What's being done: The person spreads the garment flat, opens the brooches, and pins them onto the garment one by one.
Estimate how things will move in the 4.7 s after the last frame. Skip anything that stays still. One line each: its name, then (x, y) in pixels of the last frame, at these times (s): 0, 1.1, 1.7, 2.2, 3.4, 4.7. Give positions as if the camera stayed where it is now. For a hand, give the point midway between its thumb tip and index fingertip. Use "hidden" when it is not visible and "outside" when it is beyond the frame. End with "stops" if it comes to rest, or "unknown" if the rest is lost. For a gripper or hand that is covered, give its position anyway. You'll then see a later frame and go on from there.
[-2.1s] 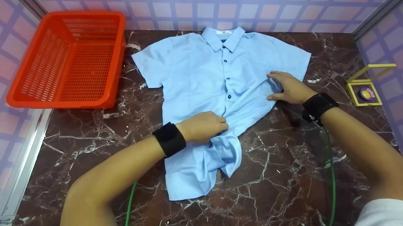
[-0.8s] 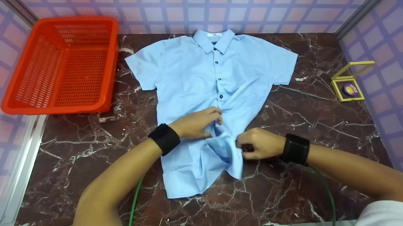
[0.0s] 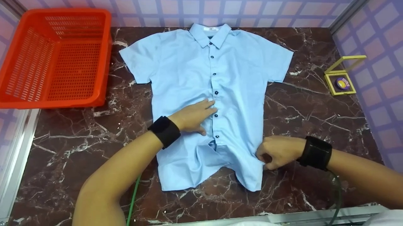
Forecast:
left hand: (209, 119) (251, 158) (265, 171) (250, 144) (197, 143) (165, 91)
right hand: (263, 163) (257, 73) (258, 69) (261, 67) (251, 76) (247, 87)

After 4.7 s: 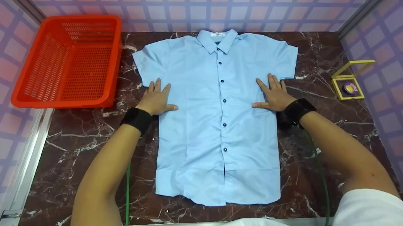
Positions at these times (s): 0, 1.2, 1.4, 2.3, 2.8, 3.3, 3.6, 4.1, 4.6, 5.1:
round purple and yellow brooch: (349, 89) (349, 89) (349, 89) (349, 89) (349, 89) (347, 89) (353, 87) (354, 88) (329, 80) (300, 81)
right hand: (253, 90) (265, 85) (272, 83) (323, 75) (346, 86) (342, 85) (349, 82) (352, 82) (327, 76) (298, 77)

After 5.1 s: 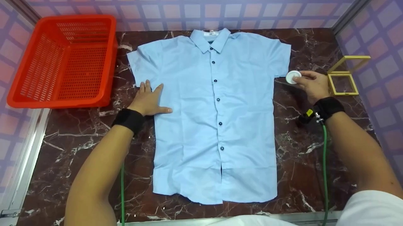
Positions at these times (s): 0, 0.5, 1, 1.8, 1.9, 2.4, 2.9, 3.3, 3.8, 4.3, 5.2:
round purple and yellow brooch: (293, 77) (280, 80) (274, 78) (277, 66) (277, 64) (269, 60) (260, 57) (253, 56) (249, 55) (246, 55) (245, 53)
right hand: (292, 74) (278, 76) (272, 75) (275, 62) (272, 61) (263, 59) (254, 56) (250, 56) (246, 55) stops

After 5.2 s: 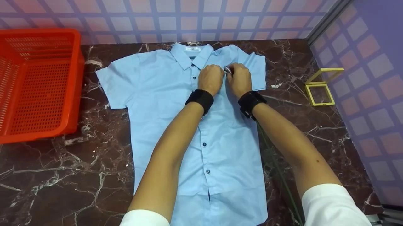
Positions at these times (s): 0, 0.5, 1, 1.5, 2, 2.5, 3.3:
left hand: (219, 72) (220, 76) (220, 80) (220, 80) (220, 79) (218, 80) (213, 80)
right hand: (225, 67) (225, 67) (223, 69) (223, 71) (223, 72) (224, 72) (225, 76)

